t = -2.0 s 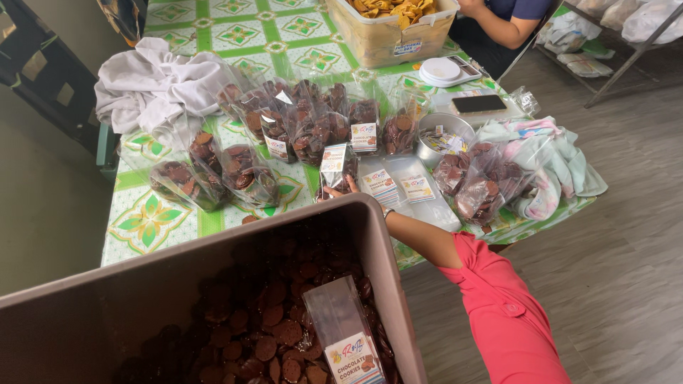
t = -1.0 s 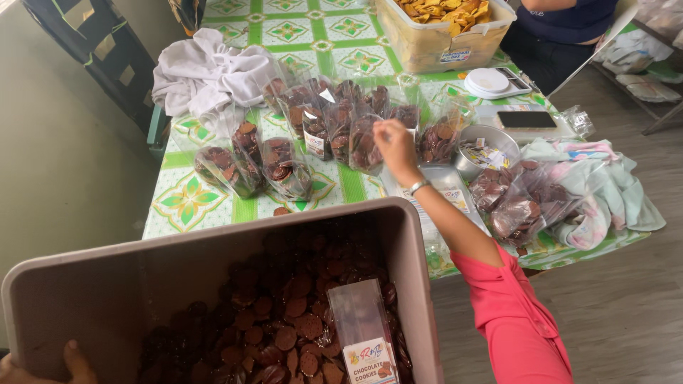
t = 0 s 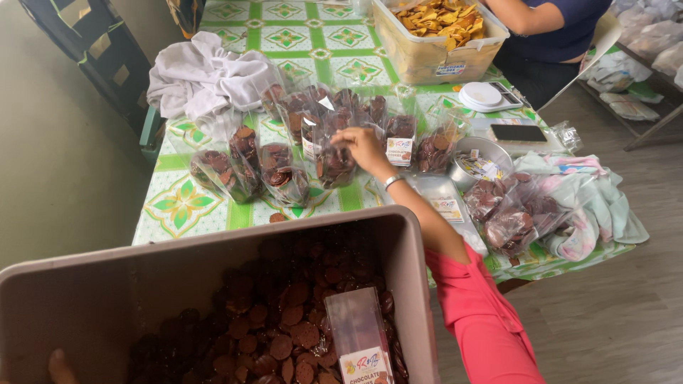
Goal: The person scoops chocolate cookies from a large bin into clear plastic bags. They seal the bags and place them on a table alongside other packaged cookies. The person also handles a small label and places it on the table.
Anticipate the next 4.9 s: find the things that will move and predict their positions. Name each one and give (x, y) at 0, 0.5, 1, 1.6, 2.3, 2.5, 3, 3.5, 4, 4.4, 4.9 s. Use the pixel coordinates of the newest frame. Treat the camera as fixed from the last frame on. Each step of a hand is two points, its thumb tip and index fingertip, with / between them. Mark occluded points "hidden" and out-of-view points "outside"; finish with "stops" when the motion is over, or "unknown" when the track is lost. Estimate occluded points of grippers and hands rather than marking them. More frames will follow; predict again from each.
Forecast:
large brown plastic bin: (217, 313) (225, 316) outside hidden hidden hidden hidden hidden hidden hidden hidden
filled bag of chocolate cookies: (335, 160) (354, 120) stops
clear labeled plastic bag: (359, 339) (359, 339) (359, 339) (359, 339) (359, 339) (472, 261) (370, 211) (354, 198) (358, 205) (357, 211) (355, 219)
right hand: (342, 141)/(333, 142) (395, 193)/(389, 175) (447, 307)/(445, 265) (438, 278)/(429, 264) (456, 229)/(454, 223) (463, 204)/(467, 194) (413, 234)/(403, 209) (405, 228)/(388, 195) (410, 229)/(393, 206) (401, 236)/(386, 208) (399, 252)/(380, 216)

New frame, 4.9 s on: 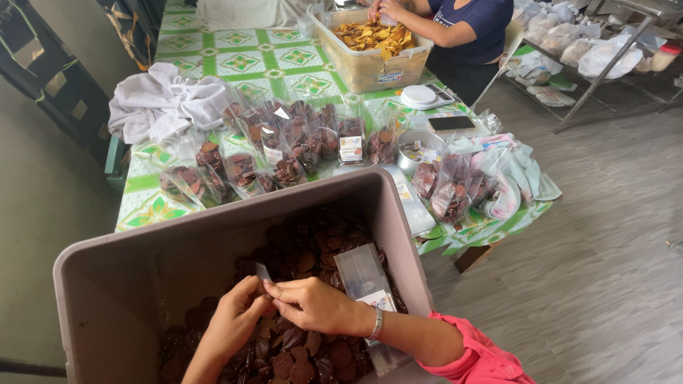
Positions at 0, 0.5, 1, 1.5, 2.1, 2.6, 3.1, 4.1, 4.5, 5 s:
clear labeled plastic bag: (264, 276) (255, 278) (266, 276) (290, 282) (273, 265) (250, 309) (272, 322) (270, 346) (321, 328) (321, 331)
left hand: (270, 297)/(267, 296) (263, 300)/(260, 302) (271, 310)/(269, 310) (280, 297)/(278, 285) (268, 293)/(268, 292) (279, 286)/(273, 264) (314, 308)/(307, 281) (324, 374)/(335, 348) (345, 347)/(341, 340) (302, 324)/(311, 317)
right hand: (278, 305)/(264, 281) (272, 323)/(257, 271) (283, 304)/(270, 284) (290, 293)/(279, 284) (301, 282)/(276, 270) (269, 383)/(260, 377) outside (319, 376)/(284, 350) (328, 350)/(306, 333) (330, 312)/(333, 303)

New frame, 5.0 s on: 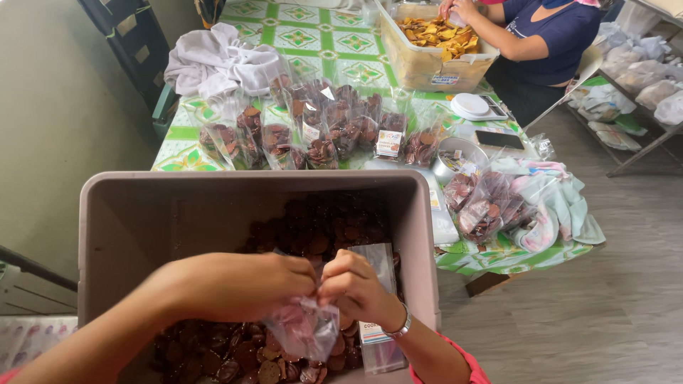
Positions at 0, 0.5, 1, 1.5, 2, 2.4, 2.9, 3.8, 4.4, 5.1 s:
clear labeled plastic bag: (304, 318) (306, 256) (318, 257) (317, 268) (312, 267) (309, 262) (310, 266) (308, 283) (305, 284) (302, 292)
left hand: (285, 306)/(296, 302) (213, 321)/(194, 302) (221, 319)/(194, 302) (286, 362)/(255, 313) outside/(257, 316) (265, 383)/(259, 320) (263, 381)/(260, 317) (252, 377)/(257, 323) (257, 357)/(247, 325) (261, 366)/(254, 319)
right hand: (317, 301)/(321, 293) (320, 266)/(319, 264) (339, 247)/(334, 256) (344, 251)/(335, 267) (334, 270)/(322, 269) (321, 269)/(309, 261) (318, 271)/(315, 263) (309, 289)/(302, 276) (317, 290)/(318, 280) (314, 292)/(314, 280)

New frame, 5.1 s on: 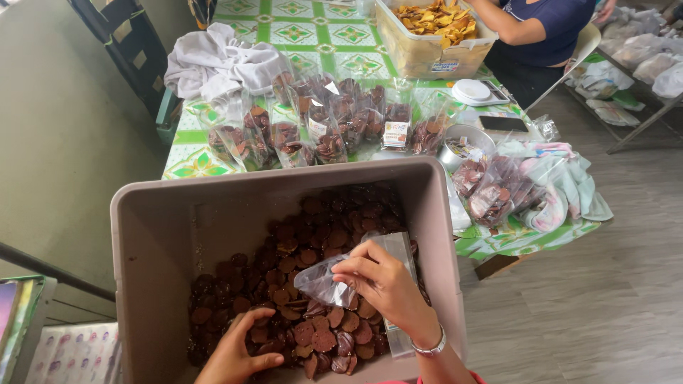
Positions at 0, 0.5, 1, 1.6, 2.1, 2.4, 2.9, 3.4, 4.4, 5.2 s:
clear labeled plastic bag: (326, 281) (338, 289) (335, 280) (327, 283) (337, 289) (339, 289) (342, 291) (344, 291) (344, 284) (356, 258)
left hand: (285, 356)/(273, 312) (282, 353)/(270, 312) (282, 348)/(271, 310) (281, 314)/(277, 254) (342, 301)/(354, 253) (343, 280)/(348, 250) (371, 255)/(365, 231) (368, 254)/(360, 234) (307, 367)/(313, 299) (309, 365)/(310, 314)
right hand: (337, 280)/(336, 268) (334, 298)/(338, 283) (340, 299)/(340, 285) (331, 299)/(327, 284) (351, 293)/(347, 281) (353, 291)/(345, 278) (349, 291)/(344, 278) (353, 289)/(347, 279) (370, 294)/(366, 285) (367, 265)/(364, 252)

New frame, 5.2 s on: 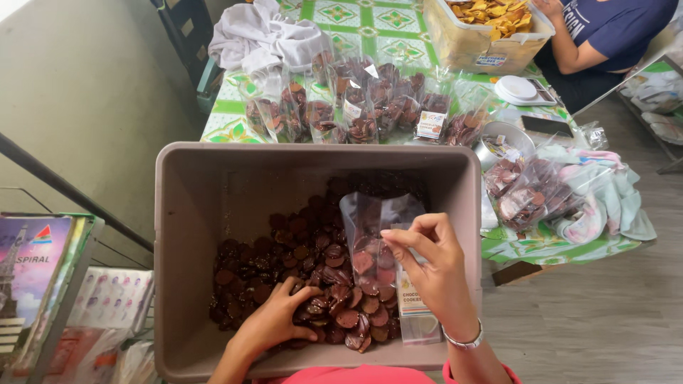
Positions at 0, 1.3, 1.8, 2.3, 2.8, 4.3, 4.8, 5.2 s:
clear labeled plastic bag: (377, 240) (346, 257) (352, 248) (353, 259) (354, 269) (362, 264) stops
left hand: (315, 342)/(321, 292) (301, 345)/(308, 292) (294, 327)/(305, 293) (326, 251)/(333, 211) (380, 227)/(377, 187) (310, 343)/(311, 286) (307, 319)/(301, 280) (295, 304)/(301, 279)
right hand: (388, 249)/(386, 235) (363, 271)/(363, 257) (366, 266)/(362, 256) (371, 273)/(369, 251) (366, 288)/(353, 258) (393, 265)/(386, 258) (396, 254)/(378, 242) (390, 252)/(373, 232)

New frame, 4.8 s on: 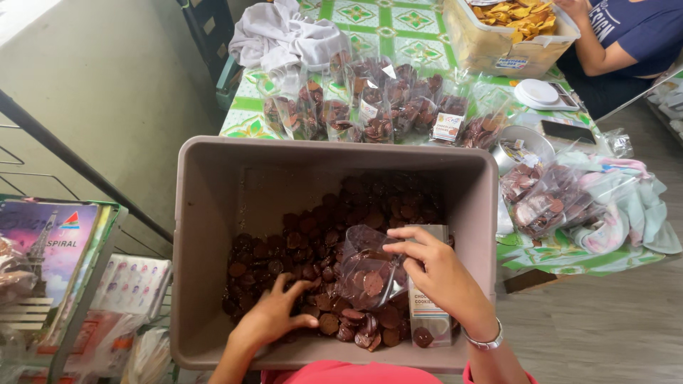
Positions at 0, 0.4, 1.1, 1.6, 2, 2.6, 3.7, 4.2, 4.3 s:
clear labeled plastic bag: (369, 269) (372, 271) (378, 275) (379, 258) (410, 242) (498, 146) (506, 141) stops
left hand: (313, 320)/(309, 280) (302, 304)/(309, 279) (377, 284)/(384, 264) (345, 275)/(368, 265) (326, 249)/(327, 233) (313, 264)/(315, 255) (316, 264)/(318, 257) (309, 260)/(310, 254) (308, 260)/(309, 254)
right hand: (407, 259)/(388, 245) (400, 256)/(384, 235) (395, 256)/(380, 233) (408, 249)/(392, 224) (464, 238)/(449, 207) (536, 125)/(535, 113) (423, 226)/(419, 216) (422, 252)/(423, 226) (423, 251)/(424, 224)

